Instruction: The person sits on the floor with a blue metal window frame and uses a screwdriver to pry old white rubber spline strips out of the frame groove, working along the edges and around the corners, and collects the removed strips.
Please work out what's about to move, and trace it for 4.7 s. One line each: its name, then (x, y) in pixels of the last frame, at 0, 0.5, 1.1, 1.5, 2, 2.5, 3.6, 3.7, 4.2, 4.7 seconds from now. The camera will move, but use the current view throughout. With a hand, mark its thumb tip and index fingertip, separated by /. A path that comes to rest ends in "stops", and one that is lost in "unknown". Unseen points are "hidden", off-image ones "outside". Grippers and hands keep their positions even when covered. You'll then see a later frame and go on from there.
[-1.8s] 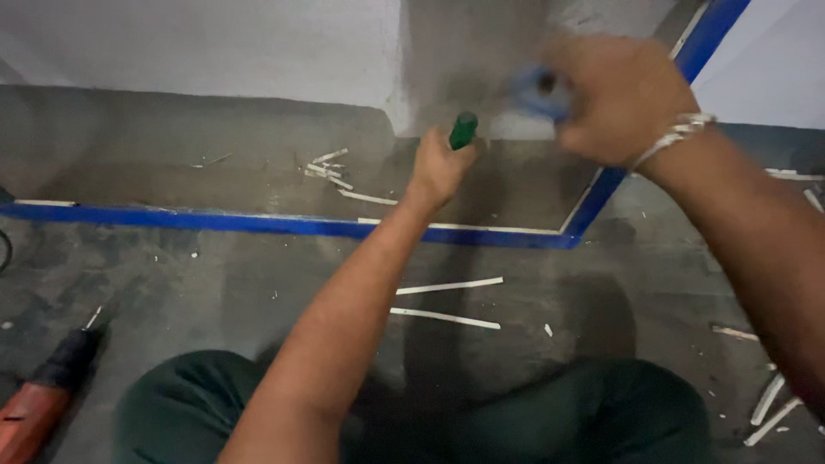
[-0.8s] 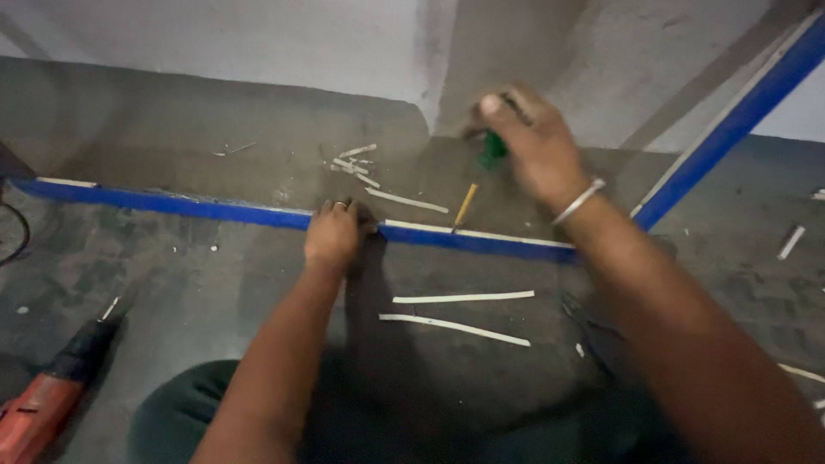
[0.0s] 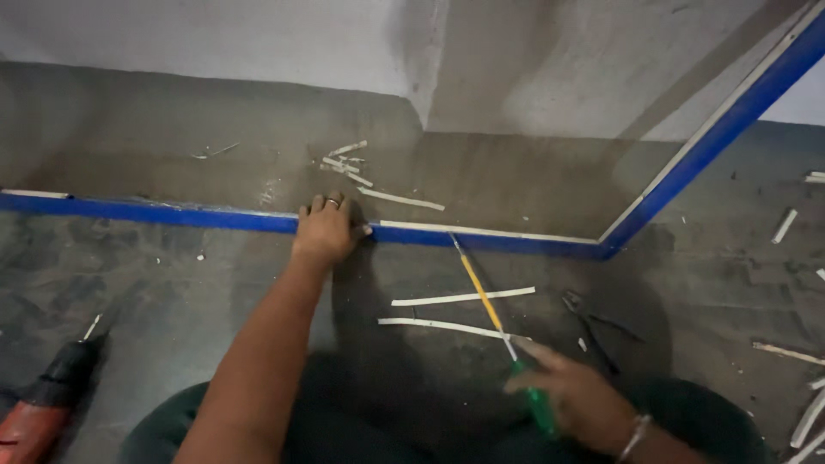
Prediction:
green-handled screwdriver with yellow shaft: (500, 329) (546, 252) (509, 331) (522, 210) (540, 218) (534, 279) (536, 270) (542, 267) (514, 270) (521, 251)
left hand: (368, 233)/(347, 207) (369, 233)/(348, 206) (372, 228)/(343, 198) (380, 230)/(352, 199) (384, 221)/(363, 200) (366, 225)/(342, 203) (360, 232)/(339, 211) (362, 231)/(340, 209) (360, 238)/(339, 220) (346, 237)/(335, 208)
right hand: (526, 389)/(504, 379) (583, 279)/(607, 292) (537, 339)/(511, 340) (541, 229)/(548, 219) (545, 198)/(603, 219) (564, 281)/(574, 248) (563, 288)/(550, 269) (590, 308)/(566, 276) (552, 283)/(535, 260) (558, 283)/(554, 277)

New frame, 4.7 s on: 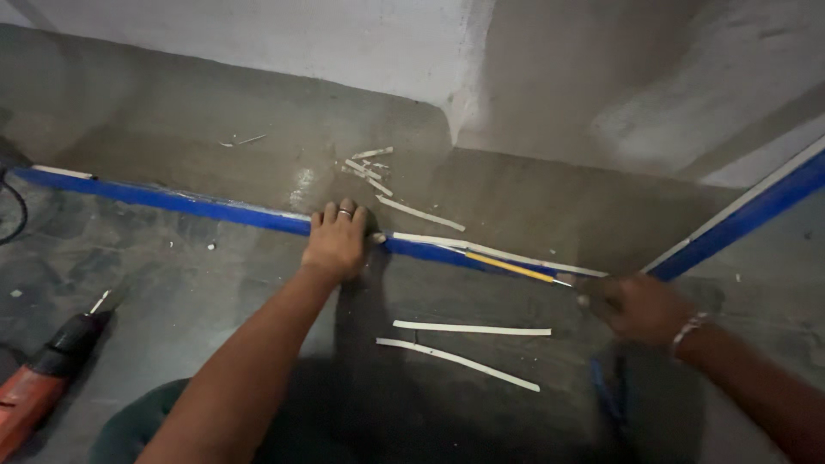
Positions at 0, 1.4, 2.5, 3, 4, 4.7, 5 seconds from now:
green-handled screwdriver with yellow shaft: (548, 278) (712, 275) (634, 230) (630, 232) (625, 234) (626, 246) (606, 247)
blue metal window frame with mesh: (400, 113) (406, 106) (407, 91) (402, 91) (406, 97) (406, 100) (394, 105)
straight white rubber strip: (428, 240) (428, 240) (401, 233) (498, 312) (552, 375) stops
short white rubber strip: (503, 254) (503, 254) (503, 254) (503, 254) (457, 239) (445, 238) (452, 243)
left hand: (368, 239)/(360, 208) (384, 226)/(372, 216) (373, 235)/(376, 212) (454, 280)/(434, 254) (415, 219)/(395, 227) (402, 217)/(396, 221) (572, 183)/(568, 155)
right hand: (583, 318)/(580, 311) (657, 277)/(694, 271) (587, 248)/(607, 241) (587, 244)/(612, 237) (586, 249)/(597, 245) (590, 255)/(611, 248) (579, 250)/(602, 242)

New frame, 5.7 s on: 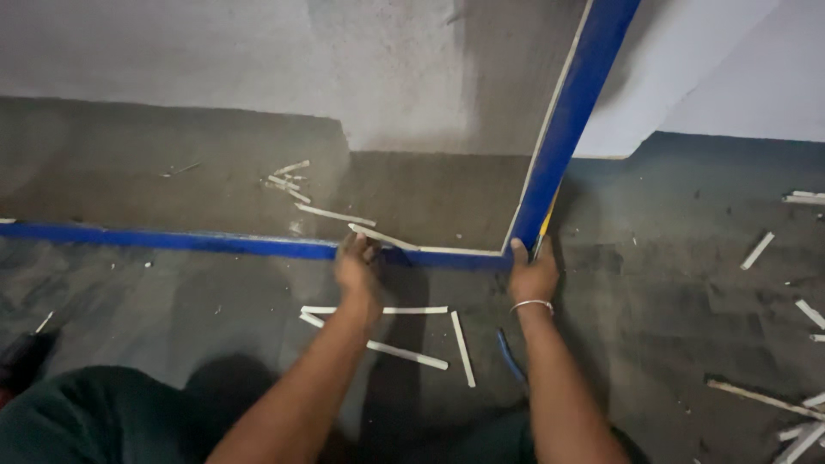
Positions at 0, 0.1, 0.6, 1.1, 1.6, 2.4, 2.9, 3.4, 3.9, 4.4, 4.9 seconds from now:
green-handled screwdriver with yellow shaft: (547, 223) (546, 226) (547, 224) (549, 215) (614, 300) (561, 299) (497, 187) (499, 191) (482, 190) (485, 186) (524, 199)
blue-handled pliers: (513, 361) (513, 361) (513, 361) (513, 361) (513, 361) (513, 361) (513, 361) (524, 345) (542, 302) (513, 307) (696, 154)
blue metal window frame with mesh: (312, 116) (314, 118) (314, 120) (311, 117) (319, 123) (329, 133) (300, 122) stops
short white rubber strip: (383, 237) (397, 231) (450, 245) (343, 302) stops
left hand: (364, 235)/(360, 226) (385, 235)/(385, 223) (466, 266)/(459, 234) (365, 273)/(347, 241) (369, 256)/(363, 234) (382, 254)/(379, 240) (509, 240)/(493, 188) (554, 168)/(530, 185) (528, 157)/(505, 174) (529, 153)/(510, 175) (575, 185)/(547, 193)
right hand: (515, 241)/(534, 236) (517, 241)/(537, 236) (513, 239)/(532, 233) (520, 234)/(543, 227) (627, 336)/(642, 304) (591, 338)/(591, 310) (495, 210)/(510, 182) (513, 332)/(550, 306) (545, 314)/(575, 285) (528, 326)/(547, 311) (635, 179)/(643, 181)

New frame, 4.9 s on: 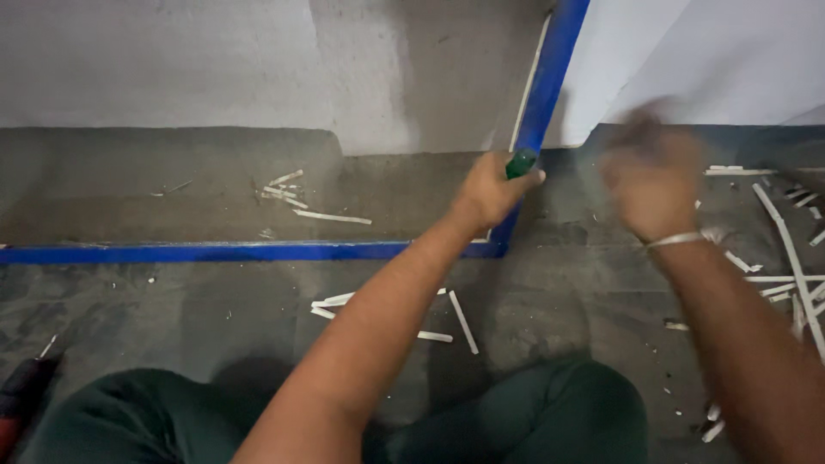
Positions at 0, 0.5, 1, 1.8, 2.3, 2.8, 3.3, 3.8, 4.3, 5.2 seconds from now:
green-handled screwdriver with yellow shaft: (496, 193) (492, 185) (484, 185) (483, 196) (497, 282) (525, 299) (551, 314) (544, 316) (523, 242) (549, 269)
blue-handled pliers: (634, 139) (587, 112) (522, 138) (584, 325) stops
left hand: (540, 176)/(516, 186) (532, 168)/(515, 176) (523, 163)/(512, 166) (386, 275)/(375, 219) (389, 278)/(382, 220) (388, 280)/(381, 220) (386, 288)/(379, 223) (386, 285)/(376, 222) (387, 294)/(382, 226) (378, 300)/(373, 228)
right hand: (588, 167)/(595, 167) (603, 149)/(599, 122) (563, 200)/(554, 172) (526, 171)/(531, 147) (513, 325)/(511, 308) (557, 351)/(552, 316) (582, 348)/(576, 328) (578, 358)/(565, 331) (574, 260)/(577, 248) (597, 296)/(586, 283)

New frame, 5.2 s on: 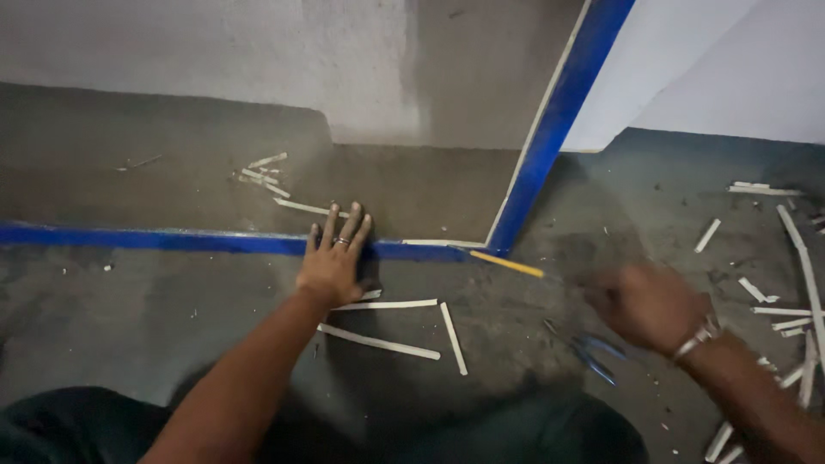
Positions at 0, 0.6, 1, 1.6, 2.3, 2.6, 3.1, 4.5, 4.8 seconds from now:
green-handled screwdriver with yellow shaft: (548, 275) (524, 322) (537, 266) (550, 286) (546, 261) (526, 283) (539, 264) (514, 256) (526, 265)
right hand: (596, 308)/(585, 292) (559, 337)/(549, 330) (574, 295)/(569, 281) (579, 299)/(578, 292) (594, 291)/(588, 285) (559, 296)/(548, 268) (567, 290)/(544, 270) (525, 273)/(534, 252) (538, 277)/(531, 262)

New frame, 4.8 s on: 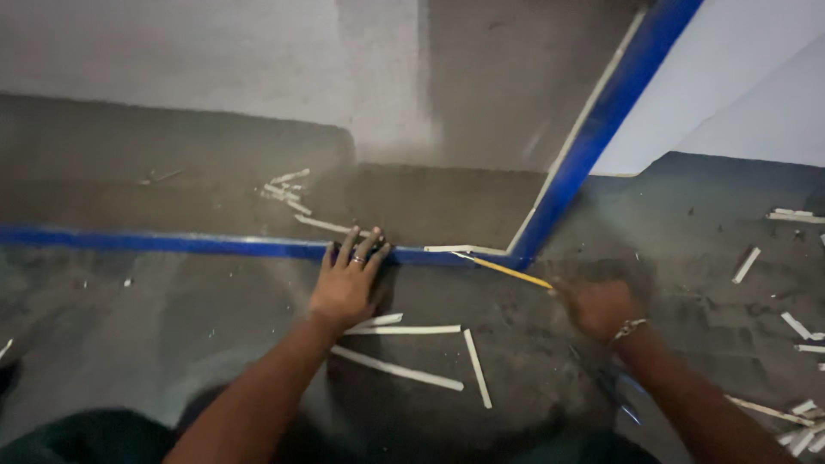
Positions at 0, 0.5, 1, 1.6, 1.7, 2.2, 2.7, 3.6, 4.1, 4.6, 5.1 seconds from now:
green-handled screwdriver with yellow shaft: (544, 284) (548, 286) (556, 264) (472, 245) (373, 218) (638, 279) (546, 235) (526, 229) (638, 216) outside outside
blue metal window frame with mesh: (316, 126) (319, 132) (325, 125) (327, 122) (325, 130) (321, 134) (313, 139) (303, 131) (288, 117) (253, 106) (261, 104)
bent white rubber strip: (467, 249) (467, 249) (467, 249) (467, 249) (467, 249) (467, 249) (478, 247) (490, 197) (307, 402) stops
left hand: (379, 294)/(385, 244) (382, 277)/(383, 255) (398, 261)/(393, 245) (395, 261)/(393, 243) (399, 269)/(390, 246) (399, 272)/(388, 260) (464, 245)/(452, 255) (459, 203)/(445, 212) (278, 301)/(255, 284) (291, 217)/(319, 233) (277, 211)/(307, 216)
right hand: (557, 297)/(549, 280) (559, 291)/(568, 292) (567, 272)/(569, 271) (496, 260)/(503, 254) (414, 247)/(423, 239) (575, 261)/(579, 261) (513, 255)/(522, 258) (506, 247)/(509, 247) (561, 200)/(565, 196) outside outside

